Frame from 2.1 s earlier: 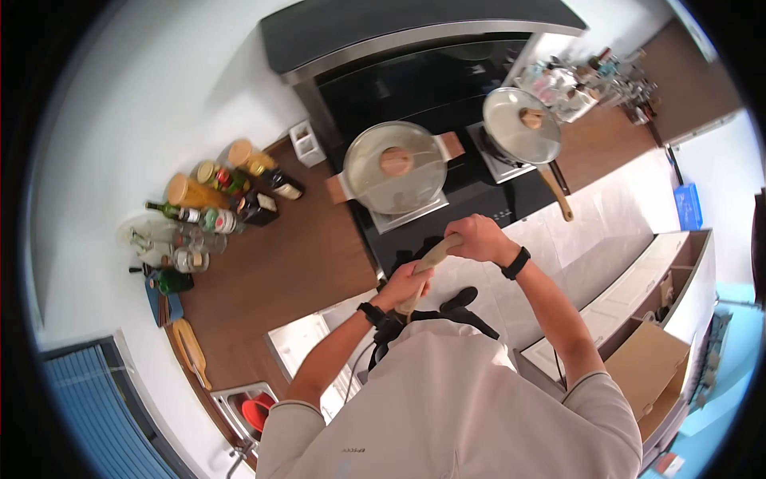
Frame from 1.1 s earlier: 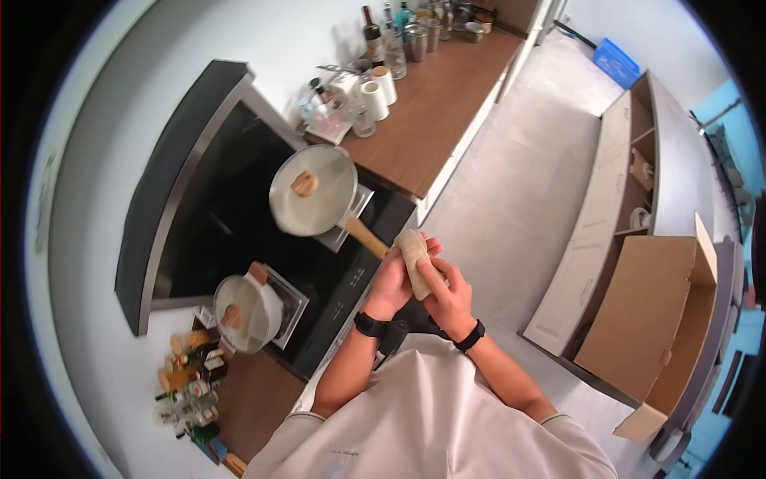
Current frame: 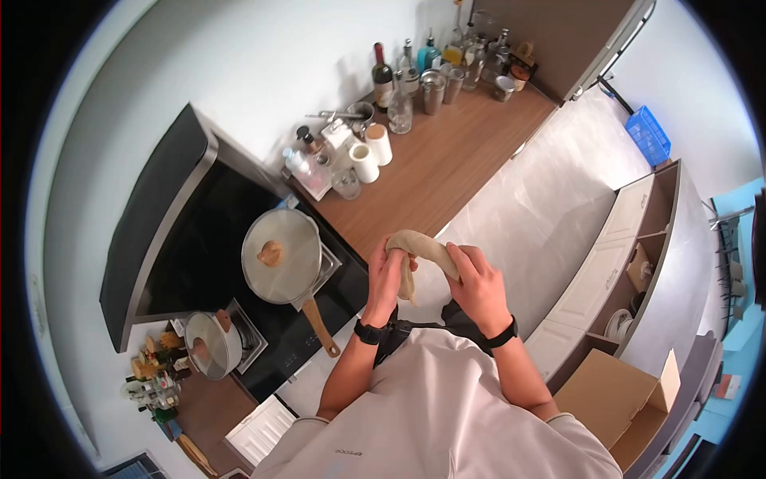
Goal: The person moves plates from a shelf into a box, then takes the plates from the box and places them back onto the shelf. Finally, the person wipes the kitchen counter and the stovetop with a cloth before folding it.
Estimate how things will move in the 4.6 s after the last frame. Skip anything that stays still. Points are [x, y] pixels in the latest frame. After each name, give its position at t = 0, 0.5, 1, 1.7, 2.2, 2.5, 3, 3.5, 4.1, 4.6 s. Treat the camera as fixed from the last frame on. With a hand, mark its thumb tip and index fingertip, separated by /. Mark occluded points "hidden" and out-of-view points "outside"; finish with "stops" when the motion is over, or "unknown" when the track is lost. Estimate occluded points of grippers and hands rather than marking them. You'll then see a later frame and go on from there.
beige cloth: [418, 245] [516, 222] [546, 166] [507, 115] [496, 130] [543, 102] [475, 108] [415, 256] [401, 185] [332, 287]
left hand: [401, 248]/[409, 242] [501, 209]/[511, 208] [543, 144]/[544, 149] [497, 113]/[503, 119] [482, 137]/[479, 143] [516, 131]/[512, 136] [499, 191]/[495, 194] [467, 260]/[460, 261] [465, 343]/[460, 343] [369, 378]/[365, 376]
right hand: [454, 270]/[451, 246] [530, 256]/[534, 234] [556, 205]/[558, 176] [512, 110]/[508, 106] [502, 137]/[499, 131] [545, 101]/[547, 102] [477, 113]/[479, 111] [423, 259]/[418, 257] [403, 190]/[405, 183] [337, 291]/[334, 280]

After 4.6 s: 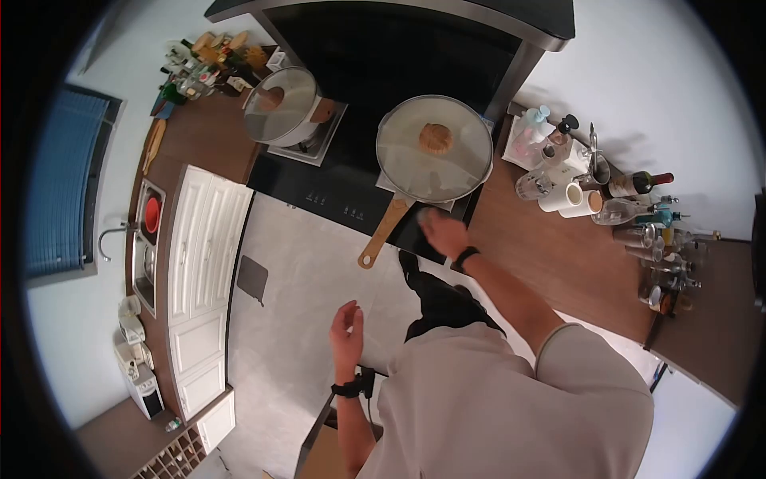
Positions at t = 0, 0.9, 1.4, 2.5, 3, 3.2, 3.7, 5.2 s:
beige cloth: [425, 217] [435, 216] [350, 183] [375, 202] [368, 183] [365, 174] [355, 146] [314, 143]
left hand: [359, 314]/[356, 305] [281, 263]/[285, 256] [224, 259]/[227, 253] [232, 248]/[236, 238] [231, 255]/[235, 247] [230, 255]/[234, 248] [254, 247]/[259, 236] [245, 248]/[246, 233]
right hand: [424, 225]/[433, 215] [427, 218]/[441, 218] [342, 185]/[354, 187] [372, 215]/[385, 201] [385, 291]/[391, 287] [330, 238]/[337, 232] [348, 162]/[361, 142] [310, 155]/[326, 133]

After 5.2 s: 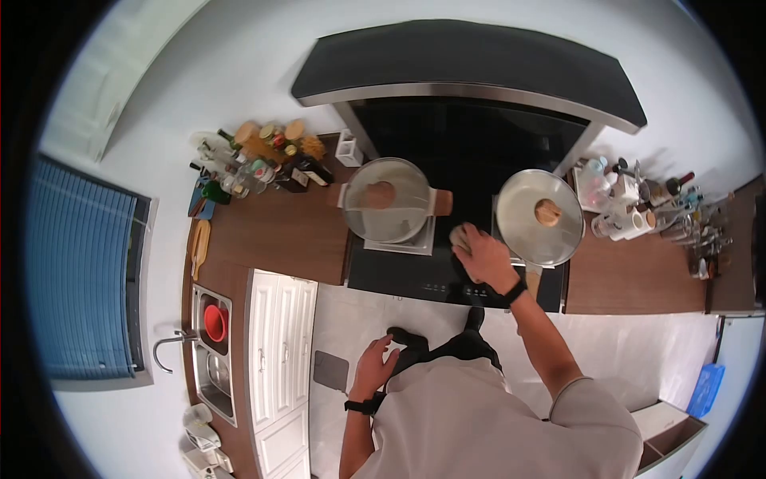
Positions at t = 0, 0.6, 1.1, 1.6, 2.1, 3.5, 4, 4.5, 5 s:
beige cloth: [458, 237] [419, 177] [356, 198] [312, 214] [281, 227] [224, 250] [204, 261] [248, 258] [224, 260]
left hand: [397, 352]/[391, 336] [308, 375]/[302, 365] [281, 345]/[278, 335] [244, 308]/[245, 308] [175, 278]/[160, 259] [287, 402]/[285, 405] [259, 376]/[259, 382] [230, 342]/[227, 344] [240, 363]/[240, 368]
right hand: [458, 249]/[467, 226] [419, 185]/[414, 166] [372, 176]/[369, 167] [296, 237]/[296, 235] [285, 237]/[283, 232] [224, 256]/[226, 252] [206, 266]/[205, 259] [254, 256]/[246, 254] [225, 262]/[221, 252]

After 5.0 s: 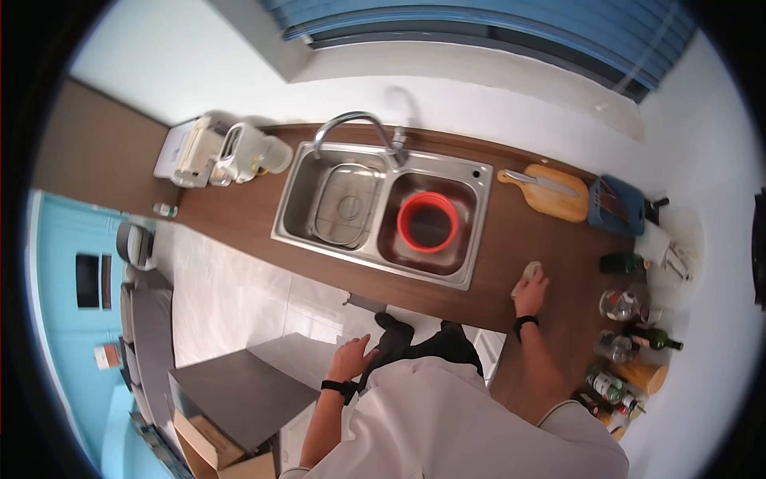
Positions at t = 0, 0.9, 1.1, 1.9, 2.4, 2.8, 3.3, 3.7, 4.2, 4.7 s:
beige cloth: [528, 275] [353, 270] [323, 267] [224, 240] [204, 233] [206, 207] [214, 215] [237, 225] [219, 207] hidden
left hand: [375, 352]/[367, 336] [344, 403]/[351, 404] [331, 398]/[340, 397] [250, 358]/[258, 360] [237, 340]/[242, 341] [214, 315]/[217, 316] [176, 277]/[179, 278] [197, 289]/[202, 290] [182, 269]/[185, 267] [203, 320]/[207, 322]
right hand: [526, 278]/[540, 268] [351, 276]/[350, 261] [318, 268]/[313, 257] [226, 250]/[224, 242] [203, 232]/[202, 226] [202, 209]/[206, 199] [212, 217]/[216, 209] [235, 223]/[241, 218] [216, 207]/[223, 198] [170, 252]/[169, 249]

